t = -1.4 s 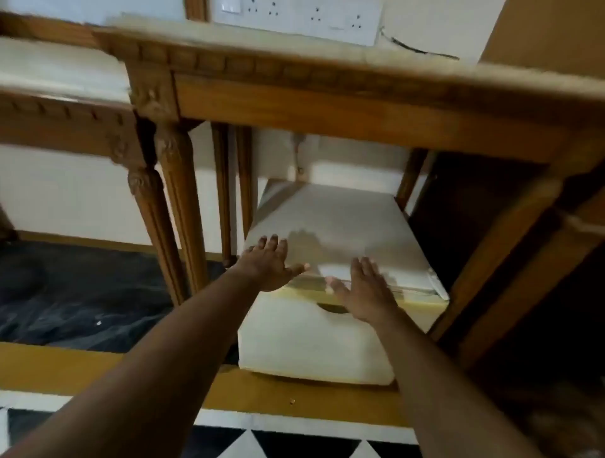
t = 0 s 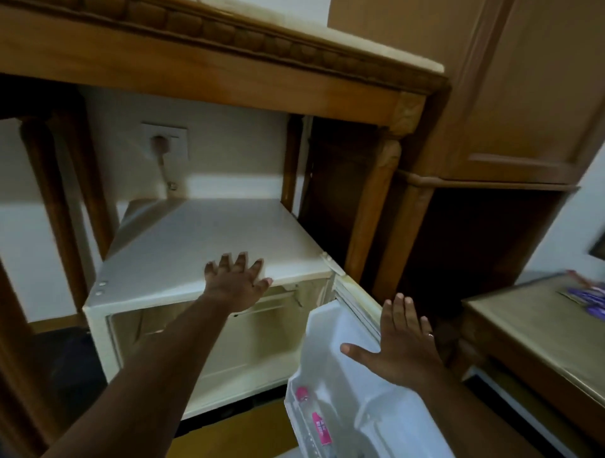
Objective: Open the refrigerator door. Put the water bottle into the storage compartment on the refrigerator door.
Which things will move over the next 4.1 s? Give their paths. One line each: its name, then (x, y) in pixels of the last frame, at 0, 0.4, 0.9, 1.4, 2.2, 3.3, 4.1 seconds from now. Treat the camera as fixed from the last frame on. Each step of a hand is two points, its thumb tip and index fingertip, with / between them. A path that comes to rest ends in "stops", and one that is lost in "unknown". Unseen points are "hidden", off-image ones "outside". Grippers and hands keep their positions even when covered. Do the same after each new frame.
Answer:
white mini refrigerator door: (364, 392) (415, 384) (416, 395) stops
clear water bottle with pink cap: (319, 425) (319, 425) (319, 425) (333, 411) (328, 384) stops
clear water bottle with pink cap: hidden hidden hidden hidden hidden (386, 433) (347, 405)
left hand: (269, 278)/(260, 256) (269, 268)/(259, 251) stops
right hand: (344, 342)/(389, 294) (368, 329)/(408, 293) (327, 376)/(332, 372) (317, 403)/(325, 396) (334, 362)/(347, 364) outside/(403, 429) (353, 392)/(351, 381)

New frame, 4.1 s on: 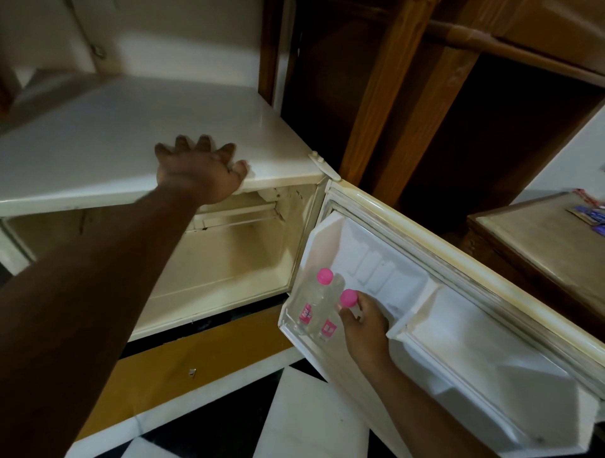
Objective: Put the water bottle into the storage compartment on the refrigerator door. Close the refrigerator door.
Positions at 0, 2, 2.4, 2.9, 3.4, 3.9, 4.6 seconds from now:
clear water bottle with pink cap: hidden (133, 224) (209, 255) (347, 320) (370, 334) (367, 342) (359, 352)
left hand: (243, 163)/(226, 149) (189, 158)/(167, 135) (190, 158)/(168, 136) (190, 160)/(165, 142) stops
right hand: (341, 308)/(339, 298) (120, 220)/(135, 196) (197, 266)/(208, 254) (318, 328)/(348, 311) (348, 340)/(369, 331) (348, 346)/(382, 343) (366, 256)/(401, 236)

